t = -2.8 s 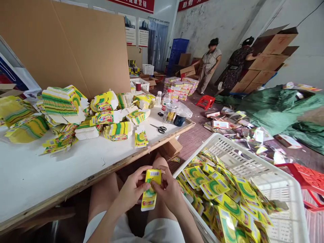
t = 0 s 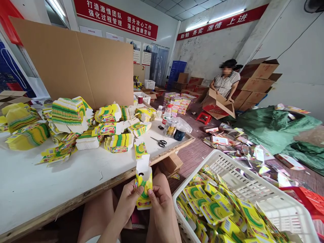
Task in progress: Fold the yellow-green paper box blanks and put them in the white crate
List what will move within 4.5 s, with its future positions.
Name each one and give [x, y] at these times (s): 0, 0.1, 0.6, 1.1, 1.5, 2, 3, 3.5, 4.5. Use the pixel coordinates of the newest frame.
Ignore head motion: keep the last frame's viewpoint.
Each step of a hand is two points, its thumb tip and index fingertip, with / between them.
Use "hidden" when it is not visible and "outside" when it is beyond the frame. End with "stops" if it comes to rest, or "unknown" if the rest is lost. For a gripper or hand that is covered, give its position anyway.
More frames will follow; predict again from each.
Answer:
yellow-green paper box: [144, 184] [144, 184] [146, 185] [151, 203] [153, 210] [152, 210] [152, 209] [160, 199] hidden
left hand: [146, 185]/[149, 180] [145, 184]/[147, 178] [144, 184]/[139, 174] [147, 197]/[148, 177] [152, 207]/[151, 189] [150, 201]/[150, 183] [150, 200]/[150, 180] [154, 184]/[155, 173] [139, 158]/[142, 154]
right hand: [149, 188]/[146, 190] [149, 188]/[147, 190] [151, 189]/[151, 187] [160, 193]/[154, 181] [161, 192]/[157, 192] [164, 191]/[156, 188] [158, 189]/[155, 183] [180, 193]/[180, 191] [151, 159]/[150, 158]

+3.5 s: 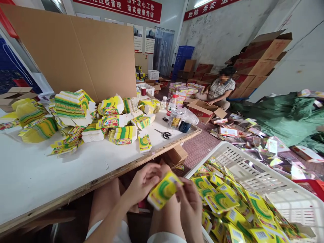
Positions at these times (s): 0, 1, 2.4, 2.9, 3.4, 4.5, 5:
yellow-green paper box: [145, 142] [146, 148] [151, 174] [154, 176] [151, 180] [155, 187] [160, 199]
left hand: [158, 175]/[159, 165] [143, 150]/[146, 146] [156, 183]/[153, 171] [159, 186]/[161, 175] [151, 178]/[155, 177] [150, 183]/[148, 167] [155, 195]/[153, 175]
right hand: [185, 184]/[185, 182] [155, 151]/[155, 150] [158, 181]/[154, 171] [155, 178]/[150, 182] unknown

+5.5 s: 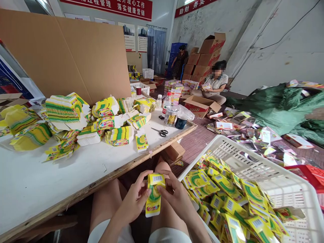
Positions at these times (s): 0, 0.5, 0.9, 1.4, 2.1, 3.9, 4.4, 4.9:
yellow-green paper box: [154, 194] [154, 195] [164, 205] hidden hidden hidden hidden hidden
yellow-green paper box: hidden [142, 140] [142, 140] [142, 140] [142, 140] [142, 138] [152, 153] [152, 187]
left hand: [152, 188]/[153, 171] [154, 190]/[154, 174] [163, 198]/[159, 179] [167, 199]/[166, 183] [164, 201]/[163, 186] [140, 142]/[137, 140] [149, 155]/[145, 158] [145, 185]/[158, 178]
right hand: [159, 183]/[158, 174] [157, 186]/[157, 174] [167, 188]/[164, 184] outside outside [173, 224]/[171, 223] [167, 184]/[164, 182] [159, 190]/[159, 187]

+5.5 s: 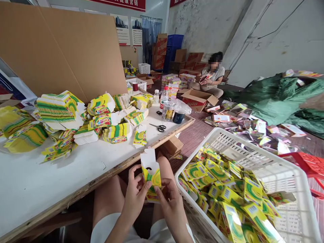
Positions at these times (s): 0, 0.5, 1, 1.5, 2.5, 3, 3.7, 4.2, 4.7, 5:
yellow-green paper box: [151, 178] [160, 205] [158, 201] [159, 203] hidden hidden hidden hidden hidden hidden
yellow-green paper box: hidden hidden hidden [141, 137] [144, 139] [158, 197] [155, 192] [160, 206] [159, 202] [158, 202]
left hand: [151, 179]/[142, 165] [157, 203]/[153, 188] [157, 197]/[157, 178] [159, 196]/[158, 177] [141, 147]/[142, 148] [160, 200]/[168, 189] [154, 186]/[157, 184] [159, 203]/[155, 189] [157, 195]/[158, 179] [158, 195]/[159, 178]
right hand: [156, 185]/[157, 184] [163, 187]/[159, 191] [162, 189]/[158, 181] [162, 191]/[162, 178] [173, 183]/[172, 178] [161, 185]/[162, 180] [160, 187]/[156, 188] [167, 187]/[165, 196] [162, 191]/[160, 180] [161, 190]/[160, 178]

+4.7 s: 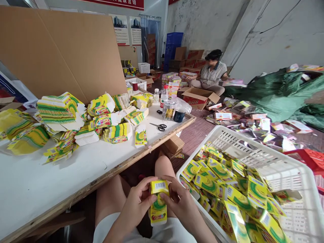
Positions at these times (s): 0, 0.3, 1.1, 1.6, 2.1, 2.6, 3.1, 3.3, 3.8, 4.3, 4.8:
yellow-green paper box: [159, 201] [158, 201] [210, 176] hidden hidden hidden hidden hidden hidden hidden hidden
yellow-green paper box: hidden hidden [140, 136] [142, 133] [168, 189] [158, 193] [156, 194] [162, 190] [162, 208] [160, 201] [159, 202]
left hand: [157, 194]/[159, 179] [158, 195]/[159, 178] [153, 152]/[152, 144] [140, 140]/[139, 141] [163, 194]/[165, 193] [158, 188]/[163, 184] [156, 184]/[157, 188] [158, 188]/[153, 175] [162, 207]/[158, 188] [158, 197]/[159, 179] [159, 199]/[160, 178]
right hand: [163, 190]/[160, 179] [161, 189]/[161, 178] [216, 186]/[215, 188] [185, 184]/[182, 184] [169, 183]/[174, 173] [166, 187]/[166, 181] [161, 189]/[163, 196] [168, 186]/[170, 182] [167, 188]/[166, 196] [165, 189]/[160, 180] [162, 193]/[161, 181]

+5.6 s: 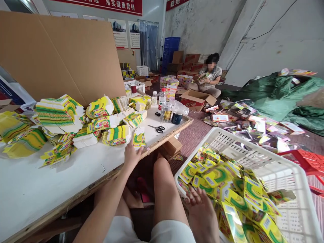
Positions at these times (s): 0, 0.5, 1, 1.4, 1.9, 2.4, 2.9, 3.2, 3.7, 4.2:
yellow-green paper box: [139, 138] [157, 156] [157, 203] [152, 197] [151, 193] [152, 197] [154, 211] [154, 206] [154, 204] [156, 204]
left hand: [142, 148]/[137, 140] [145, 167]/[147, 166] [157, 205]/[169, 199] [152, 193]/[158, 189] [149, 189]/[150, 195] [150, 201]/[147, 178] [153, 211]/[150, 177] [154, 203]/[153, 182] [155, 202]/[155, 181] [156, 200]/[157, 180]
right hand: [200, 188]/[195, 189] [169, 187]/[170, 175] [160, 192]/[162, 184] [156, 192]/[154, 196] [156, 192]/[159, 207] [160, 192]/[157, 180] [165, 188]/[162, 178] [160, 192]/[155, 184] [159, 195]/[158, 183] [158, 192]/[160, 182]

